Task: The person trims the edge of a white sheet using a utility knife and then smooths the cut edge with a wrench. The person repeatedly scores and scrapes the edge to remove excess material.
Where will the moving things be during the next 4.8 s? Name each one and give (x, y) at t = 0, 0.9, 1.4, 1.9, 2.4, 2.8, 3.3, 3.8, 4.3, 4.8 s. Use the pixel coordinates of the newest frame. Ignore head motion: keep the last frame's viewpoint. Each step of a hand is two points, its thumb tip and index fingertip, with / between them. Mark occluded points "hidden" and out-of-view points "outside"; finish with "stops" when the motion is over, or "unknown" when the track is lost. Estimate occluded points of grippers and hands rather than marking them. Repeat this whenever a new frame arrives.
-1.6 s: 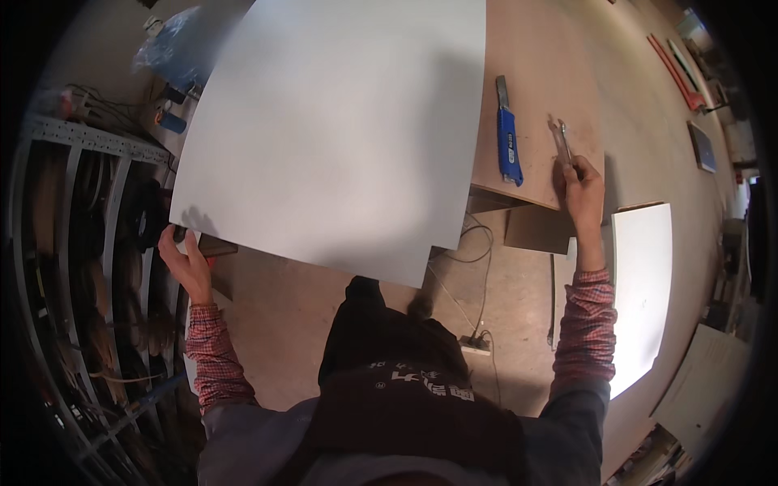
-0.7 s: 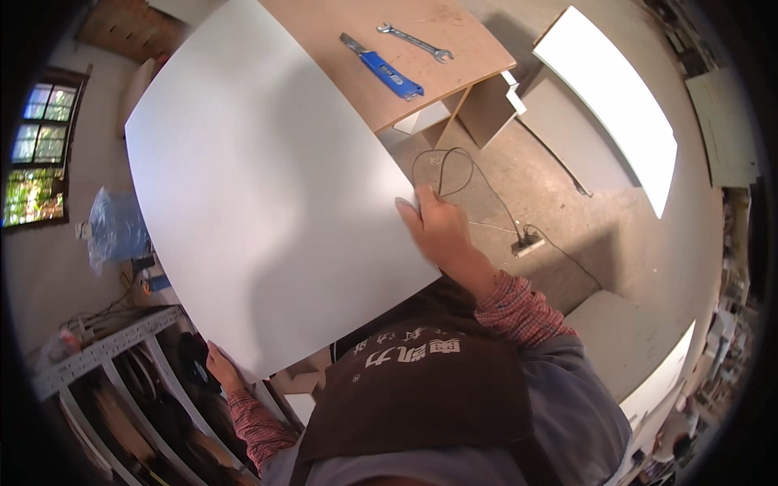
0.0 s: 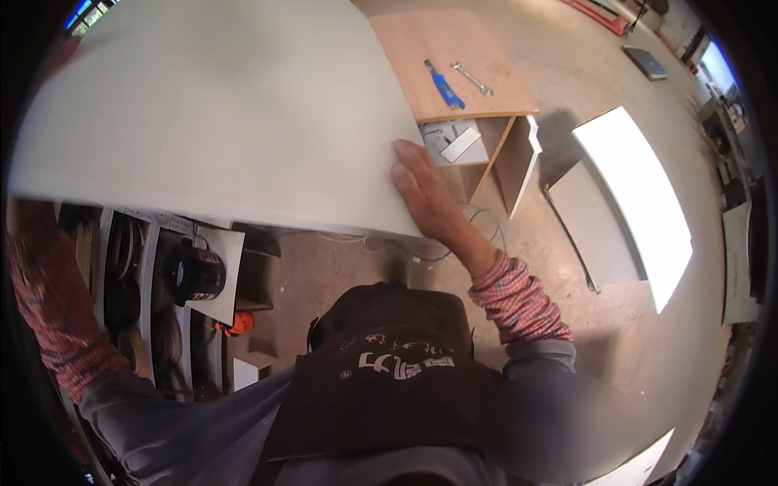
white notched panel: (231, 115) outside (499, 35) (664, 169) (691, 261) (690, 259) (718, 263) (709, 286) (694, 278) (624, 280)
left hand: (88, 138)/(92, 141) (368, 107)/(390, 113) (375, 106)/(393, 115) (433, 104)/(453, 107) (598, 219)/(602, 228) (597, 231)/(594, 243) (557, 227)/(550, 227) (539, 232)/(545, 217) (590, 294)/(586, 303) (594, 347)/(585, 355)
right hand: (393, 173)/(397, 146) outside (662, 94)/(662, 76) (687, 388)/(690, 355) (653, 460)/(654, 454) (650, 450)/(648, 445) (663, 403)/(660, 394) (666, 376)/(660, 372) (665, 373)/(662, 371) (669, 337)/(673, 341)

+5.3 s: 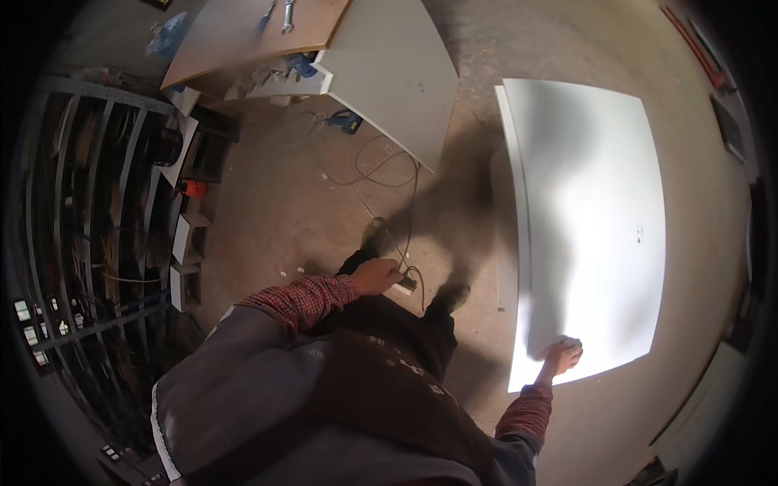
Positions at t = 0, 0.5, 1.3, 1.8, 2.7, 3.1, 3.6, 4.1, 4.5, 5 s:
white notched panel: (590, 225) (546, 238) stops
white notched panel: (395, 79) (395, 79) (445, 59) (520, 95) (539, 134) (585, 120) outside (245, 83) (219, 97) (233, 104)
left hand: (401, 277)/(392, 277) (307, 158)/(306, 155) (405, 110)/(404, 89) (452, 152)/(461, 177) (453, 216)/(460, 225) (461, 196)/(473, 223) (265, 27)/(282, 62) (122, 123)/(135, 120) (136, 133)/(145, 128) (156, 115)/(164, 114)
right hand: (567, 337)/(581, 342) (430, 165)/(445, 157) (410, 11)/(425, 25) outside outside outside outside (280, 268)/(282, 258) (233, 182)/(240, 181) (225, 154)/(236, 153)

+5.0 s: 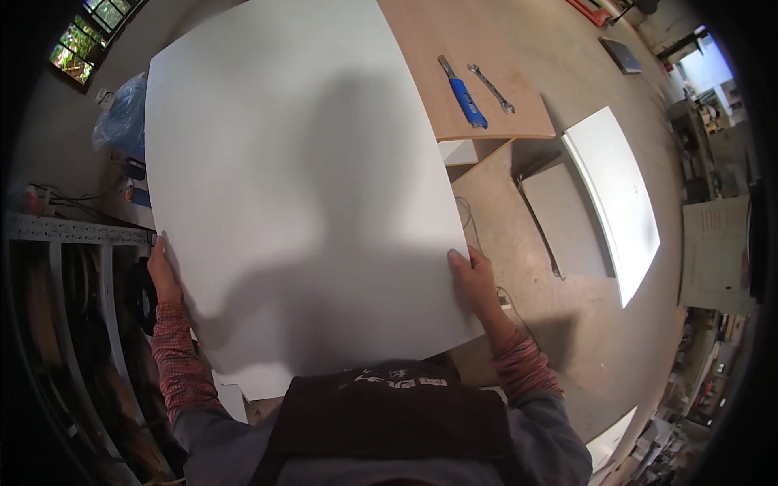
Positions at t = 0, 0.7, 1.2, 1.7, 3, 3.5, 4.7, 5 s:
blue utility knife: (463, 95) (463, 95) (462, 78) (540, 178) (319, 318) (331, 313) (282, 330) (284, 328)
white notched panel: (304, 200) (327, 164) (330, 193) (360, 205) (324, 203) (336, 224) (351, 232) (359, 239)
left hand: (160, 238)/(169, 236) (196, 272)/(211, 270) (205, 264)/(217, 264) (231, 221)/(248, 223) (393, 265)/(406, 259) (412, 280)/(408, 266) (402, 286)/(403, 278) (401, 285)/(403, 280)
right hand: (450, 254)/(445, 251) (462, 167)/(469, 158) (463, 90)/(468, 75) (559, 169)/(541, 146) (339, 333)/(334, 302) (324, 325)/(327, 291) (262, 330)/(290, 338) (267, 330)/(284, 340)

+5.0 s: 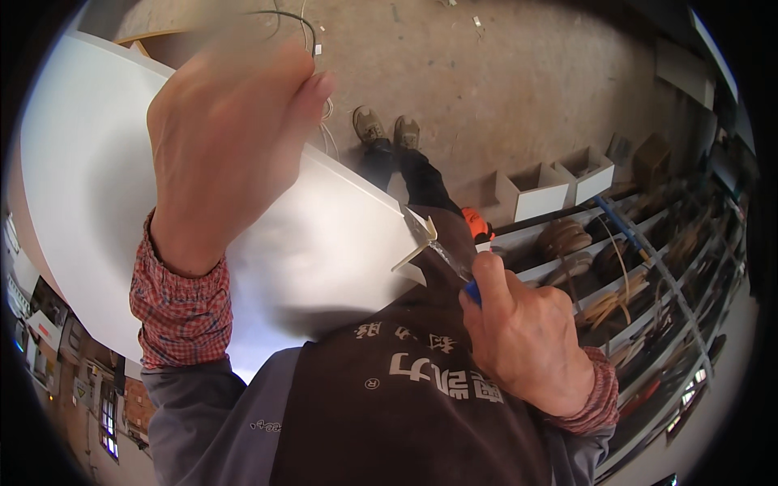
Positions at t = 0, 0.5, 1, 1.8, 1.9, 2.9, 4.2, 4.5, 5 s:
blue utility knife: (467, 283) (453, 250) (464, 286) (453, 295) (453, 296) (448, 218) (450, 222) (460, 239) (457, 292)
white notched panel: (243, 237) (240, 238) (253, 230) (261, 233) (261, 232) (270, 235) (261, 298) (267, 290) (156, 197)
left hand: (314, 73)/(301, 76) (305, 75)/(298, 75) (289, 77)/(282, 82) (286, 92)/(278, 94) (285, 93)/(277, 95) (281, 101)/(276, 103) (299, 105)/(273, 110) (311, 120)/(305, 85) (334, 152)/(330, 129)
right hand: (472, 299)/(487, 276) (473, 257)/(480, 250) (466, 305)/(484, 278) (464, 312)/(485, 307) (465, 313)/(485, 307) (434, 234)/(443, 230) (441, 175)/(414, 208) (453, 254)/(460, 232) (448, 310)/(470, 284)

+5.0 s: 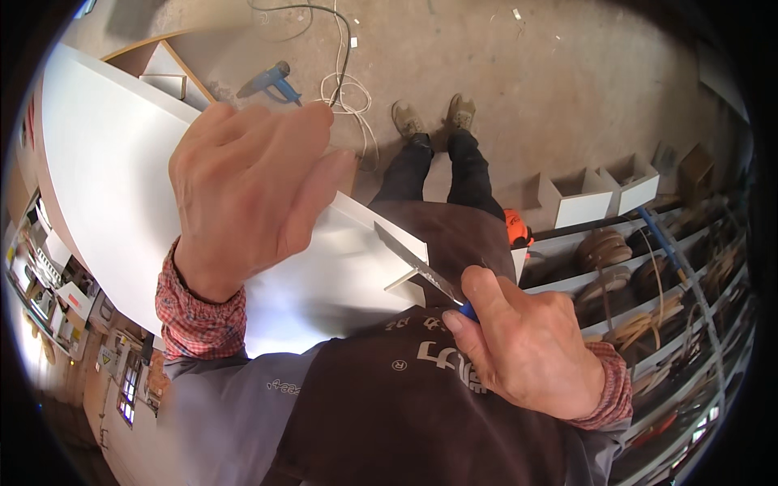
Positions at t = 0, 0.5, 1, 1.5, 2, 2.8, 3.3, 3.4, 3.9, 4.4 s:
blue utility knife: (459, 304) (453, 309) (452, 301) (449, 313) (449, 310) (450, 271) (447, 308) (447, 307) (437, 296) (438, 298)
white notched panel: (152, 194) (142, 182) (141, 171) (142, 164) (140, 158) (141, 154) stops
left hand: (324, 149)/(317, 127) (315, 150)/(316, 117) (326, 158)/(314, 128) (329, 160)/(315, 126) (311, 157)/(311, 118) (328, 165)/(314, 127) stops
right hand: (447, 322)/(475, 297) (442, 324)/(472, 306) (445, 318)/(472, 303) (441, 332)/(470, 314) (439, 330)/(473, 314) (442, 284)/(465, 274) (435, 322)/(462, 302) (434, 321)/(463, 304) (429, 307)/(458, 294) (431, 310)/(455, 286)

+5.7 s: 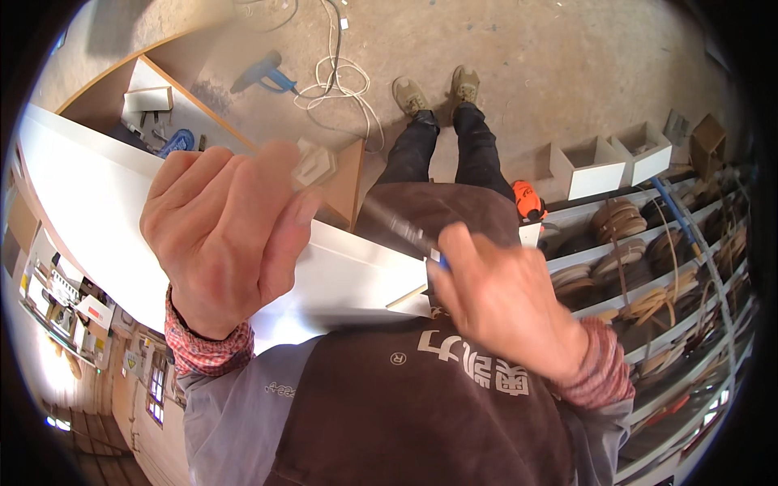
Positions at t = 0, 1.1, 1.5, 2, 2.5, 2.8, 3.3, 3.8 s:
blue utility knife: (435, 255) (527, 182) (462, 176) (466, 158) (565, 281) (525, 264) (527, 231) (532, 183)
white notched panel: (115, 216) (267, 276) (299, 271) (300, 249) (305, 255) (306, 282) (306, 292) (300, 289)
left hand: (311, 184)/(285, 152) (415, 296)/(354, 265) (444, 252)/(377, 258) (395, 261)/(380, 257) (326, 268)/(312, 273) (325, 276)/(304, 284) (322, 281)/(303, 288) (311, 274)/(294, 286)
right hand: (439, 268)/(460, 255) (503, 155)/(489, 148) (397, 203)/(395, 128) (411, 181)/(403, 124) (566, 281)/(548, 270) (538, 266)/(530, 279) (533, 233)/(533, 238) (536, 192)/(549, 184)

